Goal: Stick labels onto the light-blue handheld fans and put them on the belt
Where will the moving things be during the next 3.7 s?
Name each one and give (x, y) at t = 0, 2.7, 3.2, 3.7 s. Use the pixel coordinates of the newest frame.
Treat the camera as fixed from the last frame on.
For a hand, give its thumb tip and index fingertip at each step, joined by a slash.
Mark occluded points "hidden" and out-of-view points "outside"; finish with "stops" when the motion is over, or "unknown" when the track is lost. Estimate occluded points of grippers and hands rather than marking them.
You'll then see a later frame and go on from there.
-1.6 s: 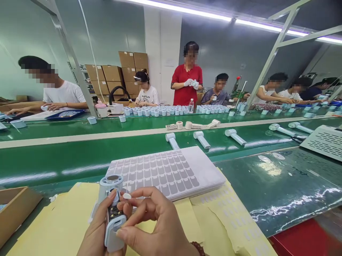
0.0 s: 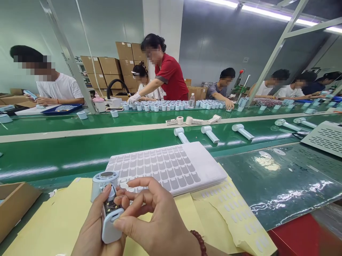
light-blue handheld fan: (108, 205) hidden hidden (114, 216)
right hand: (102, 241)/(124, 188) (126, 221)/(126, 223) (131, 217)/(131, 222) (119, 255)/(124, 250)

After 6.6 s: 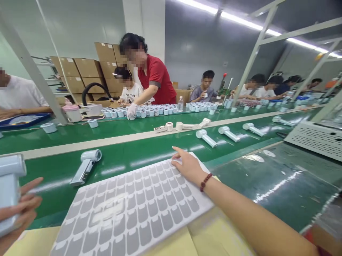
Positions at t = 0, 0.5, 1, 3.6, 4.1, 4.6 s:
right hand: (170, 159)/(171, 151) (150, 213)/(151, 177) unknown

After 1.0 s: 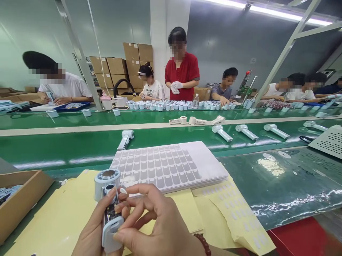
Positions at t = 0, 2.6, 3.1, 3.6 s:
right hand: (98, 252)/(120, 194) (129, 214)/(130, 217) (132, 213)/(133, 216) (118, 246)/(127, 243)

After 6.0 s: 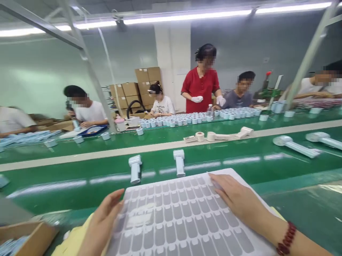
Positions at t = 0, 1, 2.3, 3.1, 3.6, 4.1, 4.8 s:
grey label sticker: hidden (215, 188) (218, 201) (220, 202) (222, 202) (219, 203) (218, 204)
right hand: (217, 186)/(207, 179) (218, 183)/(216, 170) (219, 193)/(217, 185) unknown

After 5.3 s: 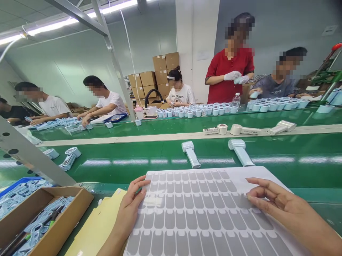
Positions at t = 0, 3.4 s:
light-blue handheld fan: (69, 158) outside
left hand: (145, 187)/(150, 185) (159, 245)/(159, 235)

